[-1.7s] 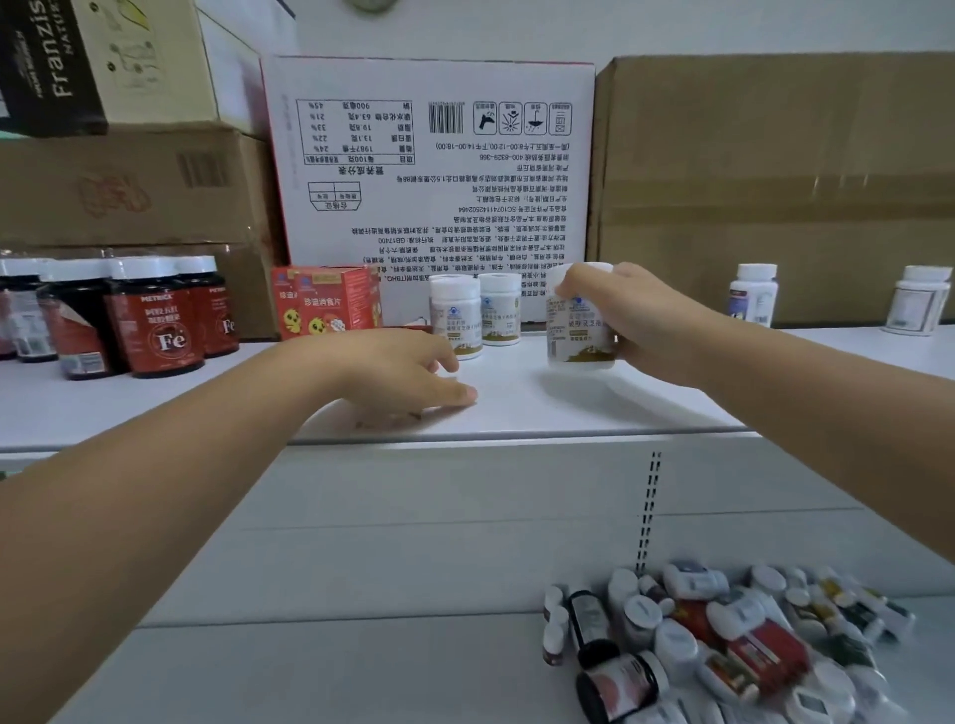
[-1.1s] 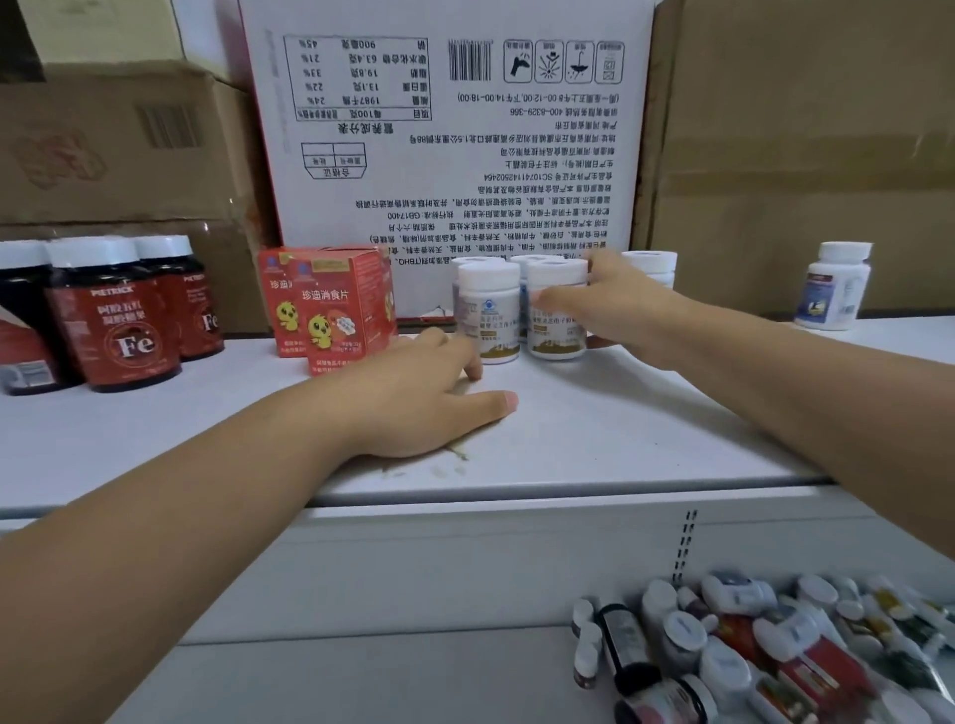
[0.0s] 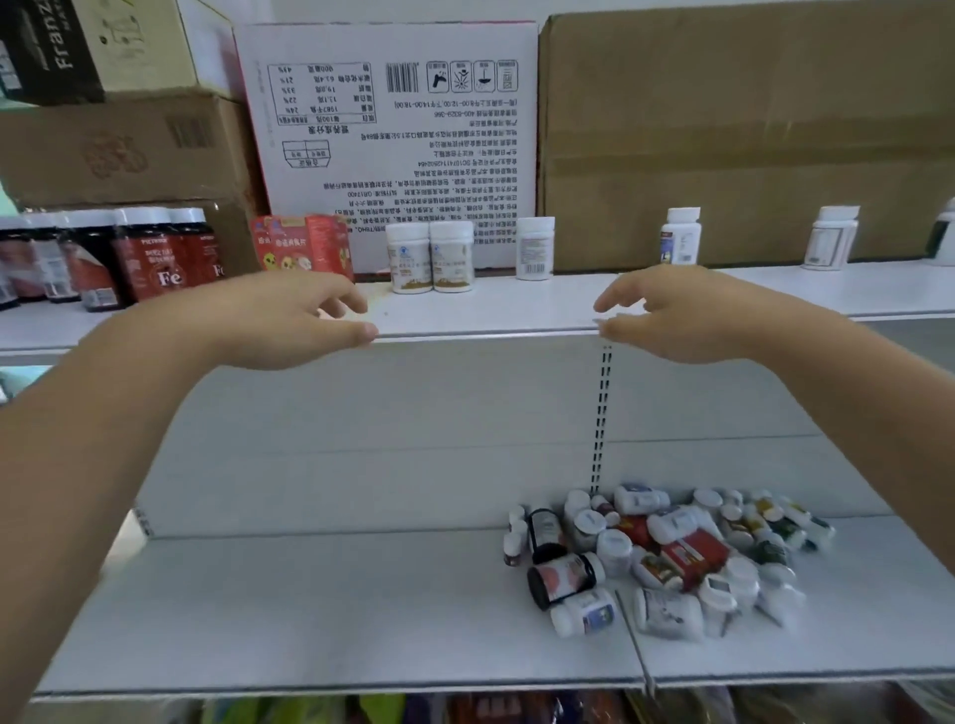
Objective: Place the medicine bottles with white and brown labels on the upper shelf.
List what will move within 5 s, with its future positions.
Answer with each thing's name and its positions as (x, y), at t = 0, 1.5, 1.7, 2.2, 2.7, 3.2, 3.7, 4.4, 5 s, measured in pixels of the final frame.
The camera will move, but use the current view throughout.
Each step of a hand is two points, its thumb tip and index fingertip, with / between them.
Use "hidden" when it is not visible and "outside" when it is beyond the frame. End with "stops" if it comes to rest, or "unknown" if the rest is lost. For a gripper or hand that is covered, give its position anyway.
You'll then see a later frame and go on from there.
small white bottle with maroon label: (512, 548) (492, 543) (469, 549) (475, 513) (608, 469) outside outside outside outside
small white bottle with maroon label: (519, 531) (516, 533) (516, 537) (553, 503) (760, 492) outside outside outside outside
left hand: (381, 324)/(374, 311) (499, 552)/(493, 545) (479, 550)/(472, 547) (473, 490)/(492, 494) (610, 446)/(634, 443) outside outside outside outside
right hand: (597, 319)/(589, 304) (514, 530)/(526, 530) (517, 535)/(520, 531) (546, 472)/(526, 468) (758, 459)/(720, 437) outside outside outside outside

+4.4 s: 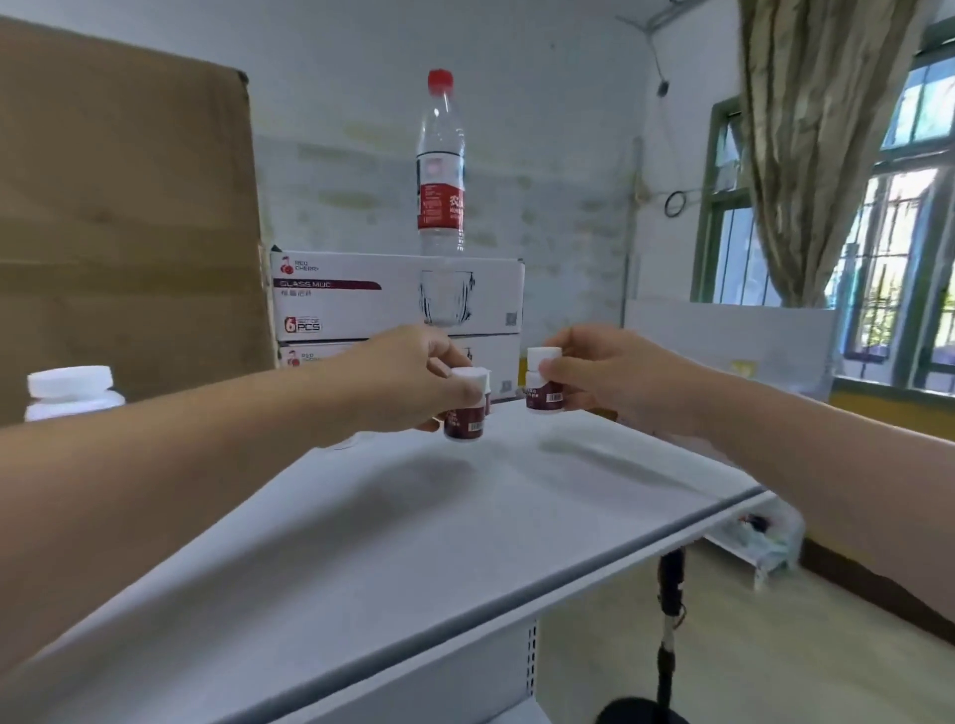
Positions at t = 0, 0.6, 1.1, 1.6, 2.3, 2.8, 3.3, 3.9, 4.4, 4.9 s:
small white bottle with maroon label: (466, 403) (494, 405) (493, 402) (494, 399) hidden hidden hidden hidden hidden hidden
small white bottle with maroon label: (545, 379) (520, 388) (503, 389) (518, 387) hidden hidden hidden hidden hidden hidden
left hand: (487, 385)/(479, 377) (511, 397)/(488, 388) (505, 393)/(485, 380) (464, 421)/(454, 417) unknown
right hand: (538, 364)/(535, 363) (514, 381)/(508, 376) (504, 399)/(495, 374) (545, 404)/(532, 385) unknown

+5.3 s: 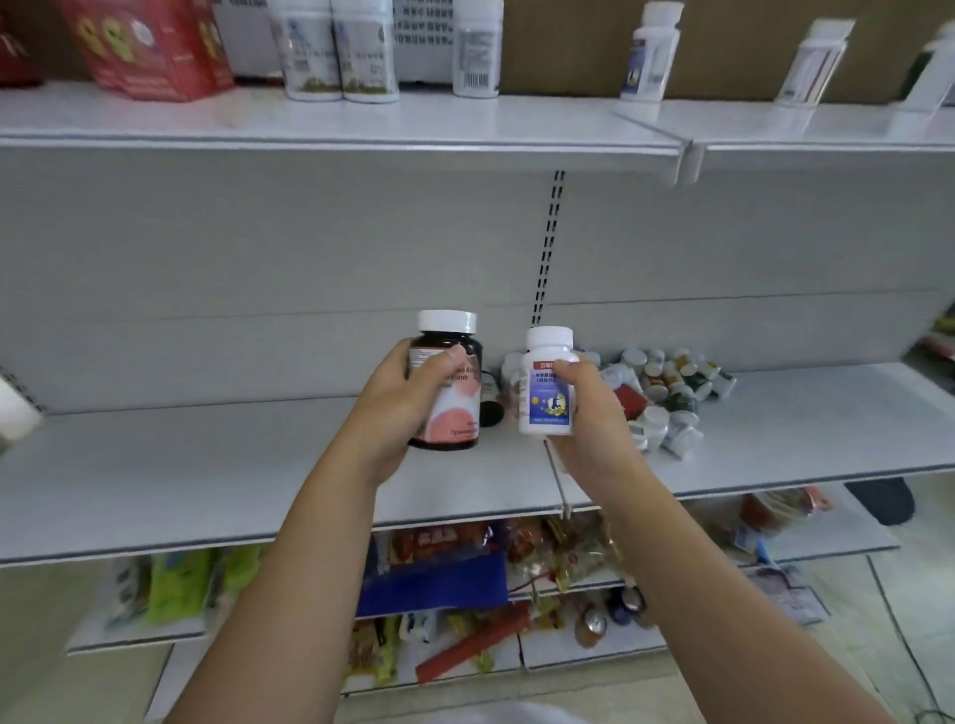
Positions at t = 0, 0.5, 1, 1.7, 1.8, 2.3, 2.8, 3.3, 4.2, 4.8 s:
dark bottle with pink label and white cap: (446, 381) (441, 323) outside outside outside outside outside outside hidden hidden
white bottle with blue label: (549, 381) (610, 332) outside outside outside outside outside outside (248, 19) (635, 24)
left hand: (459, 354)/(456, 347) (501, 276)/(438, 234) outside outside outside outside outside outside (130, 86)/(176, 96) (510, 96)/(520, 97)
right hand: (545, 368)/(534, 360) (621, 337)/(579, 296) outside outside outside outside outside outside outside (621, 16)/outside

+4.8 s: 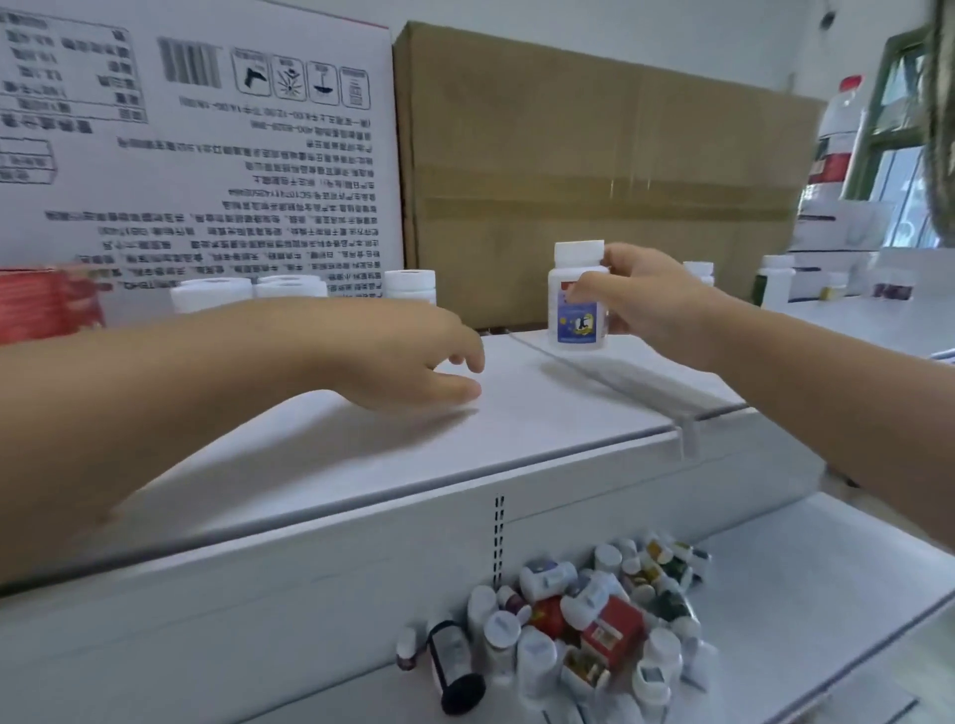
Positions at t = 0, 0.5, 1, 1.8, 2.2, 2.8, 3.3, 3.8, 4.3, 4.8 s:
white bottle with blue label: (577, 296) (637, 289) (604, 295) stops
small white bottle with maroon label: (407, 648) (407, 648) (407, 648) (407, 648) (407, 648) (407, 648) (409, 638) (408, 688) outside hidden
dark bottle with pink label and white cap: (454, 664) (454, 664) (454, 664) (454, 664) (454, 664) (454, 664) (443, 644) (484, 678) outside outside
left hand: (484, 380)/(485, 368) (607, 343)/(590, 348) (598, 350)/(593, 342) (617, 368)/(605, 370) outside outside (422, 634)/(411, 636) (405, 666)/(417, 669) outside unknown
right hand: (569, 295)/(560, 272) (632, 289)/(622, 273) (608, 298)/(595, 279) (764, 356)/(732, 336) (840, 632)/(790, 569) outside/(531, 687) (434, 670)/(457, 652) (490, 690)/(464, 679) outside outside

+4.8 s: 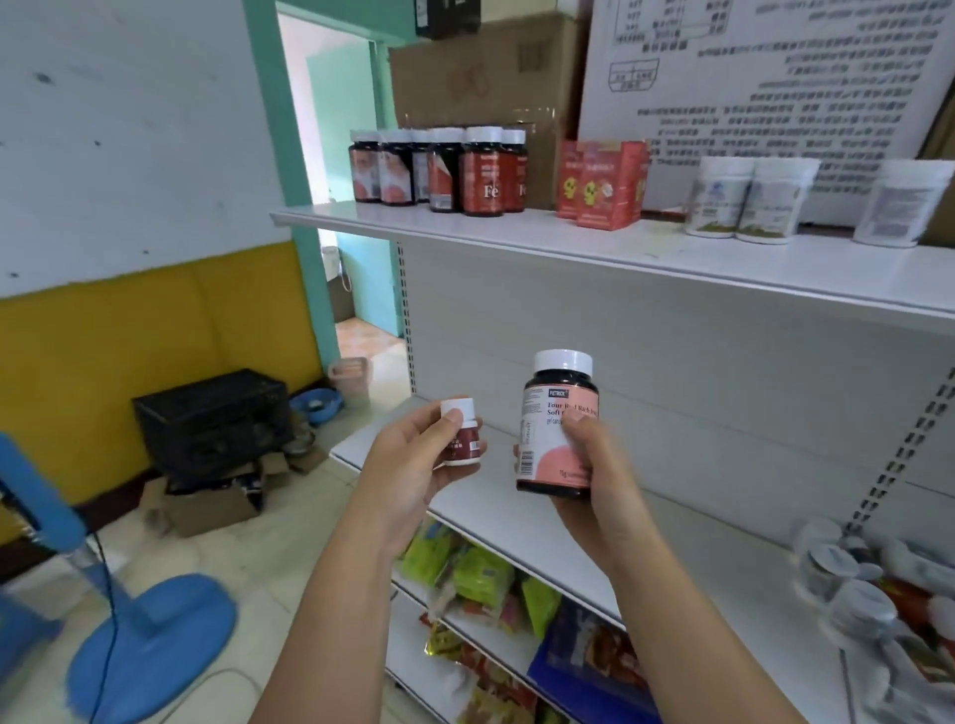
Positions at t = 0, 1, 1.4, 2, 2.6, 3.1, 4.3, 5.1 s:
small white bottle with maroon label: (460, 431) (307, 196) (306, 166) (328, 187) (314, 178) (438, 193) hidden hidden
dark bottle with pink label and white cap: (558, 424) (336, 191) (336, 146) (355, 168) (354, 167) (354, 167) hidden hidden
left hand: (455, 414)/(470, 407) (306, 182)/(316, 180) (312, 158)/(318, 158) (332, 179)/(338, 172) (320, 171)/(325, 163) (446, 184)/(449, 178) unknown
right hand: (556, 422)/(535, 410) (337, 191)/(325, 186) (325, 131)/(328, 143) (347, 177)/(361, 164) (356, 184)/(375, 183) (452, 210)/(474, 200) unknown

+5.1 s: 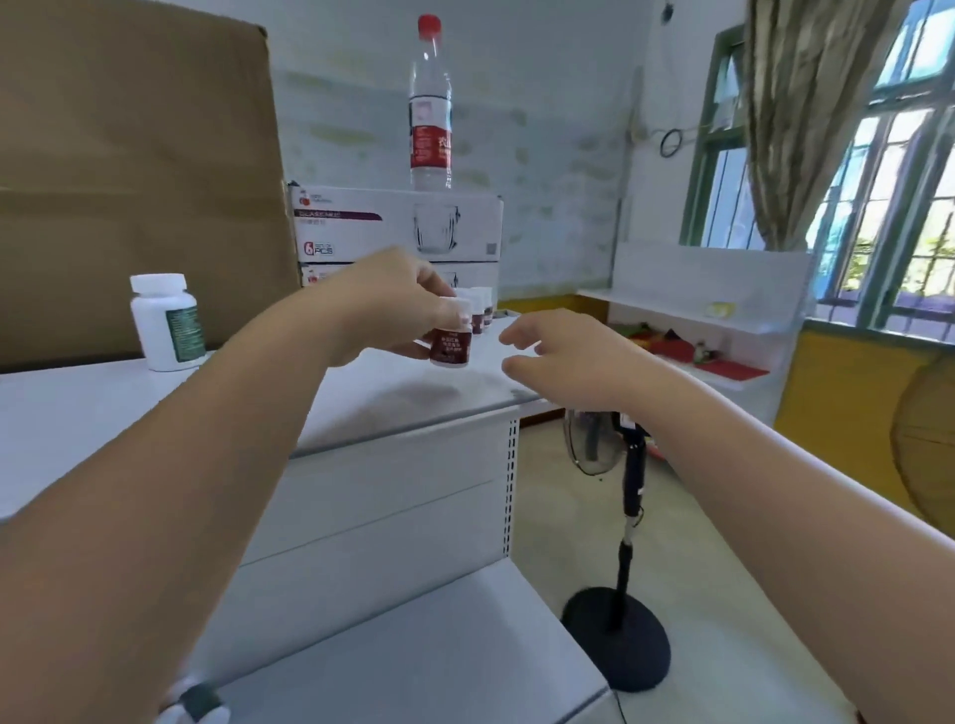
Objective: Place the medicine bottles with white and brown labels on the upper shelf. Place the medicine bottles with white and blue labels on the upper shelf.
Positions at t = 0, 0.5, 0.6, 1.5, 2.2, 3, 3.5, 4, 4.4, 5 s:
small white bottle with maroon label: (451, 333) (500, 301) (502, 300) (490, 312) (505, 309) (505, 309) hidden hidden hidden hidden
left hand: (469, 316)/(458, 310) (517, 283)/(506, 283) (518, 283)/(510, 279) (501, 300)/(491, 290) (469, 314)/(458, 302) outside unknown
right hand: (504, 356)/(495, 330) (529, 340)/(520, 321) (526, 341)/(515, 328) (527, 340)/(512, 341) (529, 339)/(523, 350) (340, 652)/(305, 589) outside outside outside outside

